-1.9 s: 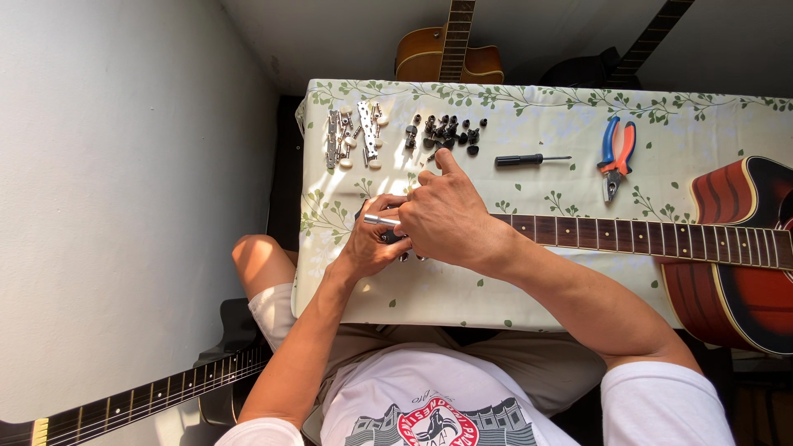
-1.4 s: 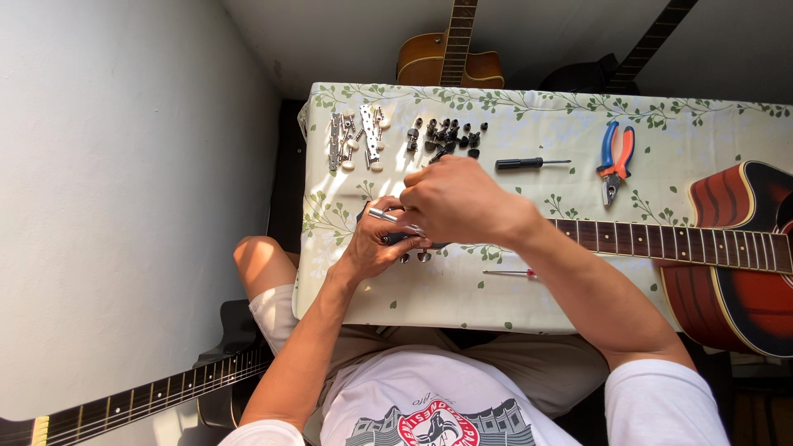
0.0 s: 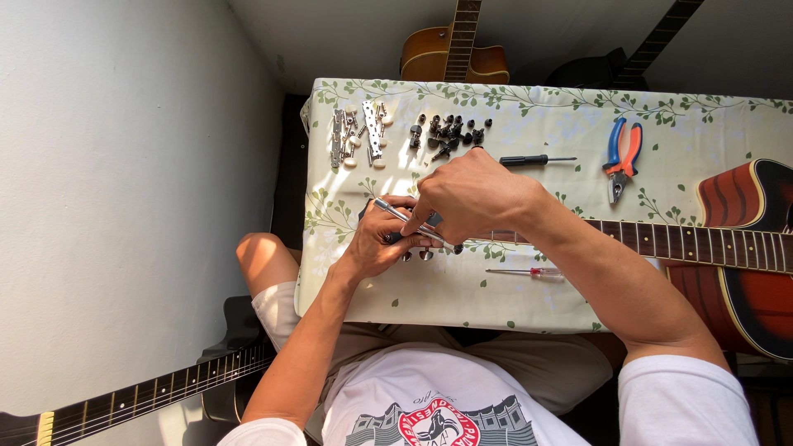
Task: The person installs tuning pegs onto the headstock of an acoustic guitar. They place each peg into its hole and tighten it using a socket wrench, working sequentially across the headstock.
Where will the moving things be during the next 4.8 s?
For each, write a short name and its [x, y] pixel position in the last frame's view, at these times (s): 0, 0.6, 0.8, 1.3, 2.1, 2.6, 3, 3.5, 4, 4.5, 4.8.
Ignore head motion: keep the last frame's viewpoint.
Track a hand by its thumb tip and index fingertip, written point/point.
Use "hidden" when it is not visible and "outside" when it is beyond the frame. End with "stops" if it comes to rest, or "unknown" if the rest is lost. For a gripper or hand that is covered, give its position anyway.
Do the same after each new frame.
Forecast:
silver Y-shaped socket wrench: [415, 224] [412, 211] [400, 218] [394, 228] [399, 229] [394, 227] stops
left hand: [436, 242]/[435, 236] [418, 232]/[414, 224] [409, 231]/[403, 227] [403, 234]/[397, 232] [408, 239]/[398, 236] [406, 239]/[405, 235] [403, 240]/[398, 228] [402, 241]/[393, 228] [408, 242]/[401, 234] [408, 242]/[401, 236] [407, 243]/[398, 230]
right hand: [446, 230]/[415, 233] [418, 221]/[405, 218] [402, 227]/[401, 212] [390, 234]/[390, 226] [402, 237]/[396, 222] [396, 240]/[397, 234] [391, 241]/[401, 237] stops

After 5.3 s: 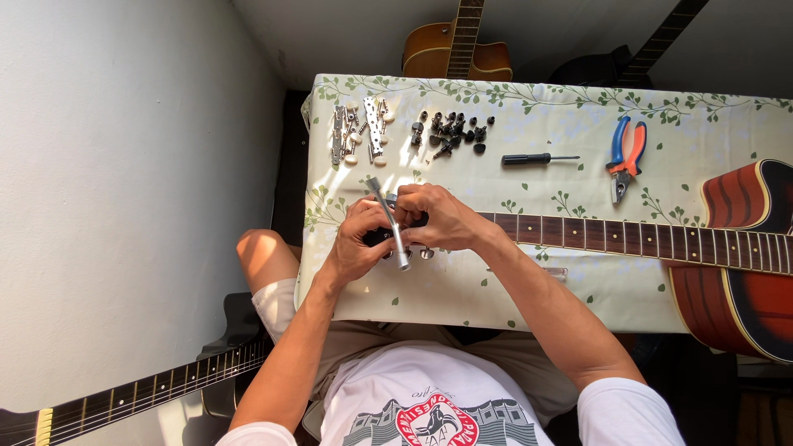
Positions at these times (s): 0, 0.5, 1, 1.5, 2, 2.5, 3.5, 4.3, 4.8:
right hand: [395, 242]/[406, 234] [390, 246]/[405, 234] [393, 239]/[409, 233] [403, 230]/[393, 234] [398, 230]/[395, 236] [395, 232]/[397, 237] [385, 237]/[397, 242] [400, 224]/[404, 234] [393, 234]/[407, 238]

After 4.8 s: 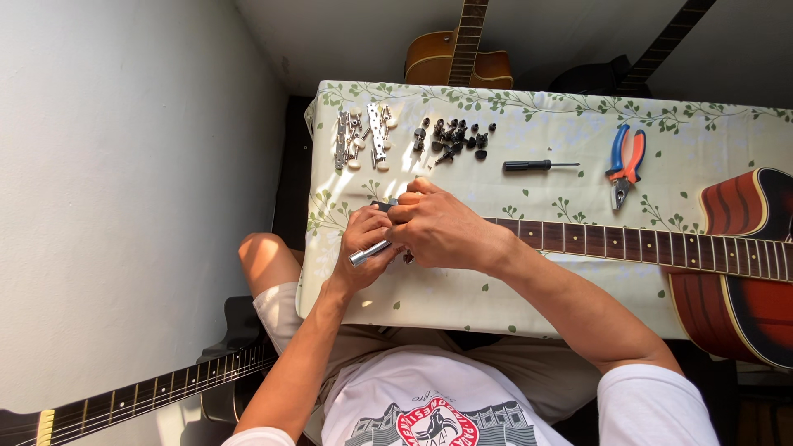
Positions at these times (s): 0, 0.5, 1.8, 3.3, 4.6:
left hand: [410, 244]/[399, 244] [412, 242]/[405, 239] [405, 240]/[402, 245] [408, 244]/[414, 233] [403, 245]/[402, 248]
right hand: [395, 239]/[409, 242] [390, 228]/[410, 222] [393, 227]/[402, 229] [405, 225]/[397, 246] [394, 248]/[401, 239]

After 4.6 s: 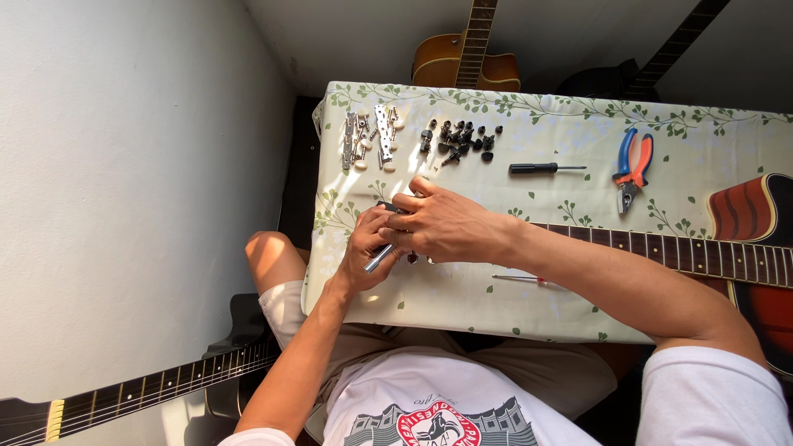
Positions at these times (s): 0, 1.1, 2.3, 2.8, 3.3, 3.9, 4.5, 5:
silver Y-shaped socket wrench: [399, 235] [397, 232] [401, 233] [401, 233] [376, 235] [379, 242] [382, 227] [378, 229]
left hand: [409, 243]/[408, 246] [409, 238]/[401, 248] [408, 239]/[401, 249] [409, 235]/[405, 245] [382, 234]/[384, 237] [380, 239]/[380, 247] [393, 237]/[392, 236] [387, 239]/[392, 232]
right hand: [400, 246]/[408, 238] [388, 245]/[402, 236] [395, 238]/[406, 239] [402, 235]/[407, 234] [386, 216]/[384, 239] [387, 222]/[379, 246] [397, 198]/[396, 179] [400, 238]/[382, 223]

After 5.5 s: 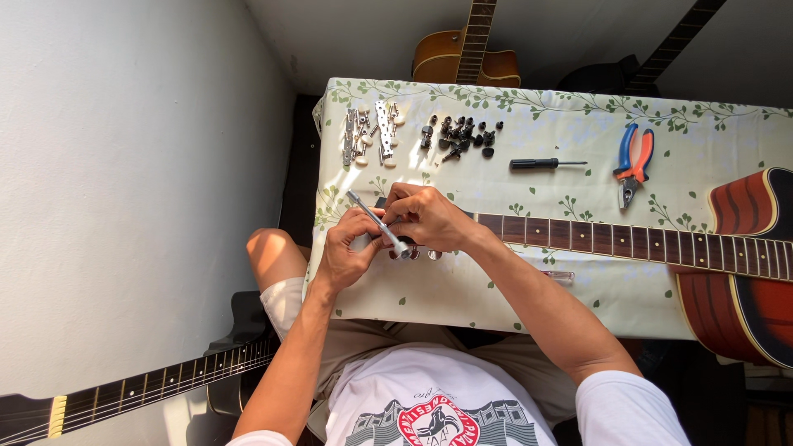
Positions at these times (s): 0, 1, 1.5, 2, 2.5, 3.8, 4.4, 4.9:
right hand: [387, 231]/[384, 228] [388, 248]/[381, 223] [400, 241]/[401, 233] [378, 225]/[368, 233] [369, 236]/[381, 232] [379, 222]/[379, 226] [381, 225]/[397, 231] [376, 217]/[380, 221]

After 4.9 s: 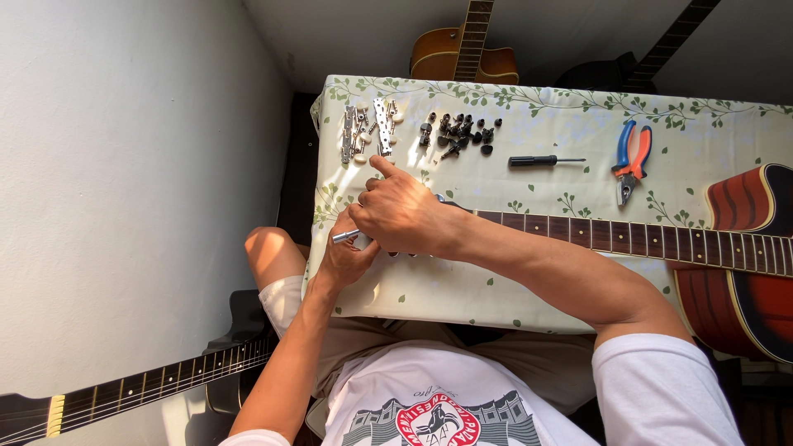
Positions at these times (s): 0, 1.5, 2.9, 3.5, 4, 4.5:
silver Y-shaped socket wrench: [375, 225] [379, 221] [373, 227] [434, 162] [516, 173] [515, 181]
right hand: [376, 214]/[380, 218] [389, 210]/[371, 231] [382, 223]/[383, 227] [429, 169]/[434, 164] [502, 178]/[501, 175] [507, 180]/[512, 188]

